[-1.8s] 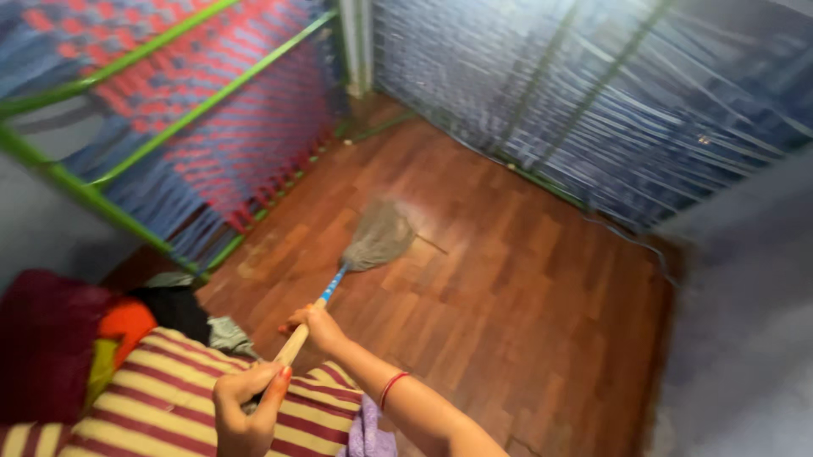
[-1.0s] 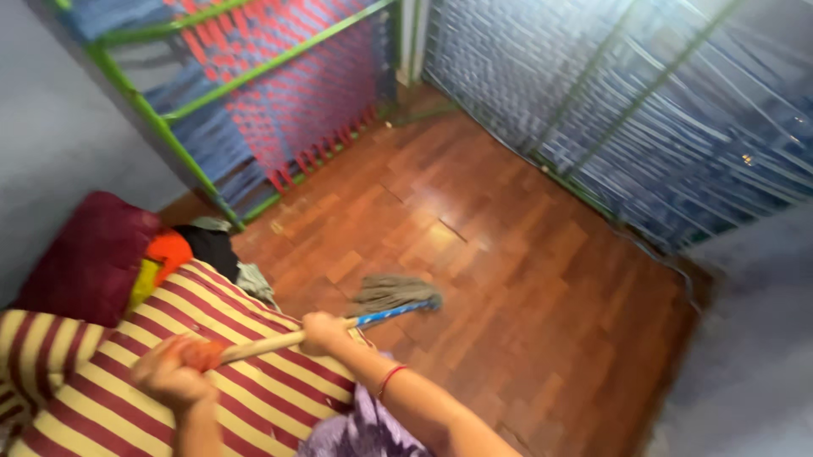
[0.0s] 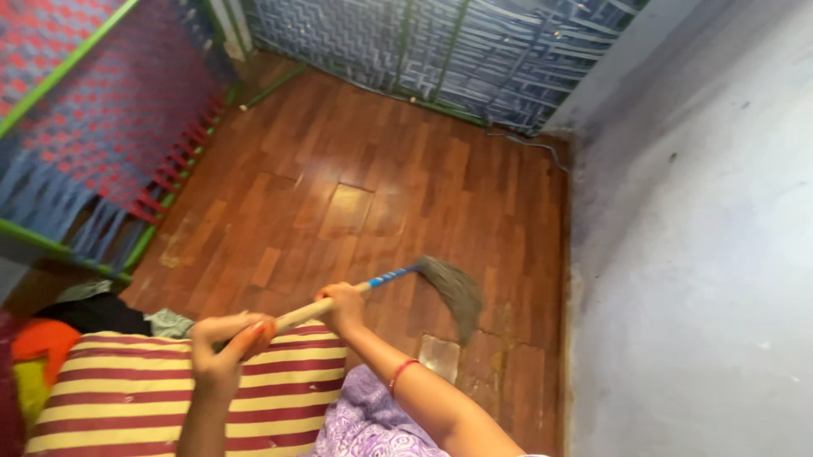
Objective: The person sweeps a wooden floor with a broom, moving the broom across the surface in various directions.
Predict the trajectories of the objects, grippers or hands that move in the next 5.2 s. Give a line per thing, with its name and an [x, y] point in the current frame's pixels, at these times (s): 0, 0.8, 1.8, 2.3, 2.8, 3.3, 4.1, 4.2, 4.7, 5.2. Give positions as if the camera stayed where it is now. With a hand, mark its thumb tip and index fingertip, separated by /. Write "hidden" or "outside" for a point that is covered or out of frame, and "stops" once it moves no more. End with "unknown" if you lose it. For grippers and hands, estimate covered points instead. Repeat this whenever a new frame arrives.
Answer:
grey string mop with wooden and blue handle: [363, 288] [313, 336] outside [485, 296] [501, 232] [620, 130] [595, 166] [596, 164] [557, 152] [504, 139]
left hand: [255, 324]/[271, 331] [149, 375]/[170, 392] [436, 384]/outside [483, 324]/[468, 338] [533, 283]/[511, 274] [642, 185]/[623, 172] [610, 196]/[598, 191] [607, 191]/[605, 190] [546, 160]/[541, 157] [473, 132]/[472, 139]
right hand: [320, 303]/[320, 305] [264, 351]/[261, 341] [467, 406]/[467, 392] [439, 290]/[446, 292] [464, 258]/[469, 261] [574, 151]/[582, 158] [560, 182]/[568, 193] [559, 180]/[569, 190] [521, 175]/[530, 180] [474, 159]/[478, 161]

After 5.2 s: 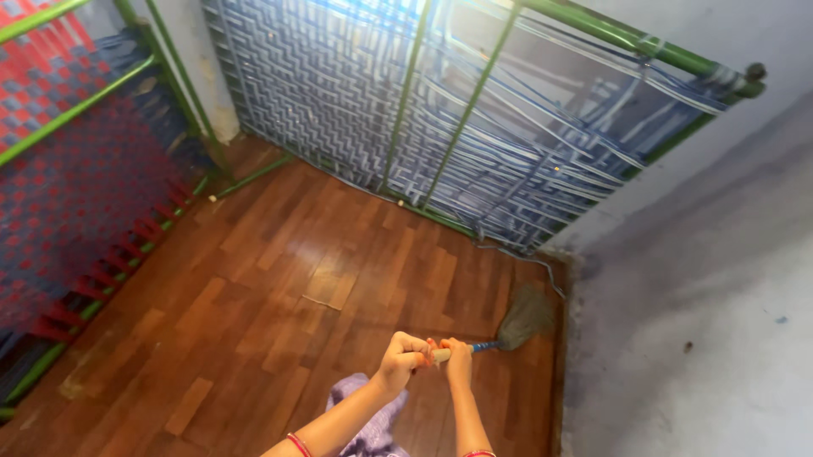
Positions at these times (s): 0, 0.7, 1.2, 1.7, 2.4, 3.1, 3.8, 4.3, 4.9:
grey string mop with wooden and blue handle: [471, 348] [347, 206] [239, 176] [373, 215] [373, 232] [129, 278] [415, 407] [297, 366] outside
left hand: [423, 361]/[422, 371] [282, 205]/[279, 223] [224, 209]/[224, 215] [303, 231]/[302, 239] [292, 237]/[296, 248] [30, 344]/[37, 354] [311, 383]/[317, 404] [114, 427]/outside outside
right hand: [436, 347]/[440, 349] [324, 219]/[333, 227] [234, 224]/[229, 225] [346, 247]/[344, 245] [340, 242]/[347, 248] [122, 315]/[113, 316] [372, 398]/[376, 393] [273, 365]/[267, 363] outside

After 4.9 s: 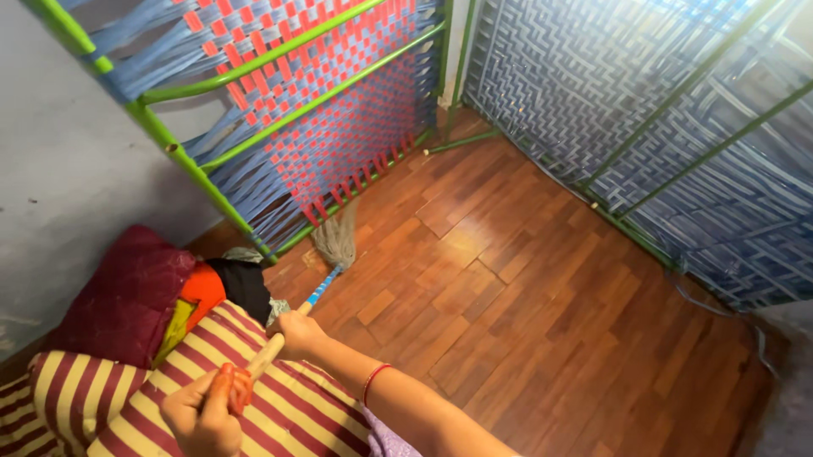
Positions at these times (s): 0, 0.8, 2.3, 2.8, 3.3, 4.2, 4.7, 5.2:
grey string mop with wooden and blue handle: [306, 307] outside [292, 451] outside outside [230, 440] [383, 455] outside
left hand: [221, 372]/[232, 408] [510, 435]/outside outside outside outside outside outside outside
right hand: [271, 352]/[277, 345] [522, 440]/[524, 431] [237, 456]/[241, 445] outside outside [203, 449]/[218, 443] [342, 426]/[351, 416] outside

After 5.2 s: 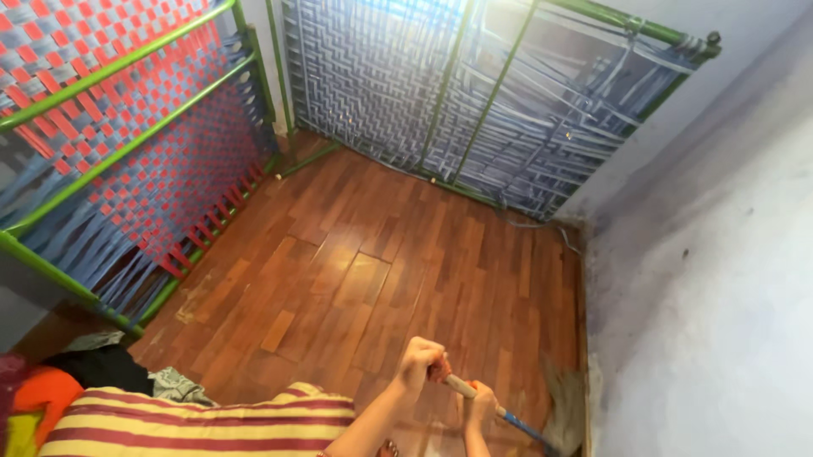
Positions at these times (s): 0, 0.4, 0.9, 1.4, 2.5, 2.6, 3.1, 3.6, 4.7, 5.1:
grey string mop with wooden and blue handle: [500, 411] [440, 292] [320, 259] [432, 285] [298, 189] [276, 195] [279, 185] [375, 156] [233, 226] [334, 226]
left hand: [437, 358]/[431, 371] [406, 281]/[391, 291] [327, 260]/[318, 280] [380, 223]/[370, 249] [267, 189]/[260, 191] [237, 200]/[243, 210] [224, 201]/[234, 214] [344, 163]/[344, 175] [191, 237]/[192, 230] [267, 242]/[274, 238]
right hand: [463, 377]/[467, 384] [405, 293]/[411, 299] [295, 287]/[298, 296] [385, 290]/[388, 288] [271, 227]/[279, 227] [251, 233]/[252, 232] [254, 229]/[253, 226] [355, 192]/[352, 192] [210, 282]/[206, 279] [299, 265]/[298, 261]

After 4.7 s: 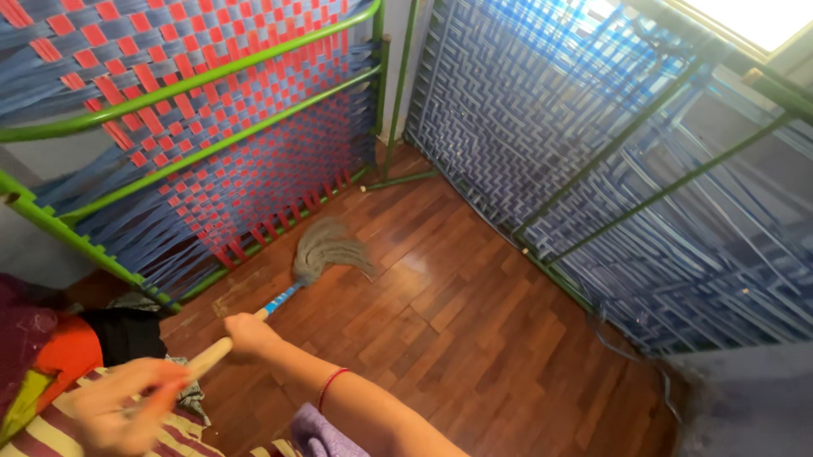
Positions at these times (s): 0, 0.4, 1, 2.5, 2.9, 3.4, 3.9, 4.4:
grey string mop with wooden and blue handle: [263, 314] [382, 337] outside outside outside outside outside outside
left hand: [166, 385]/[172, 376] [271, 388]/[283, 382] outside outside outside outside outside outside
right hand: [228, 347]/[228, 339] [333, 347]/[335, 340] outside outside outside outside outside outside

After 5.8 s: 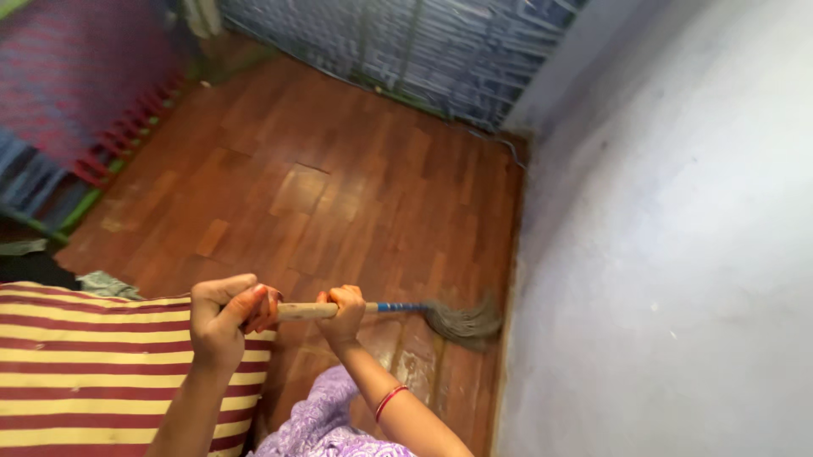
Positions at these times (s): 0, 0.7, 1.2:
grey string mop with wooden and blue handle: [371, 307] [260, 307] [402, 336]
left hand: [255, 285]/[244, 323] [64, 340]/[83, 363] [252, 294]/[262, 288]
right hand: [321, 295]/[332, 308] [222, 340]/[226, 329] [371, 332]/[374, 330]

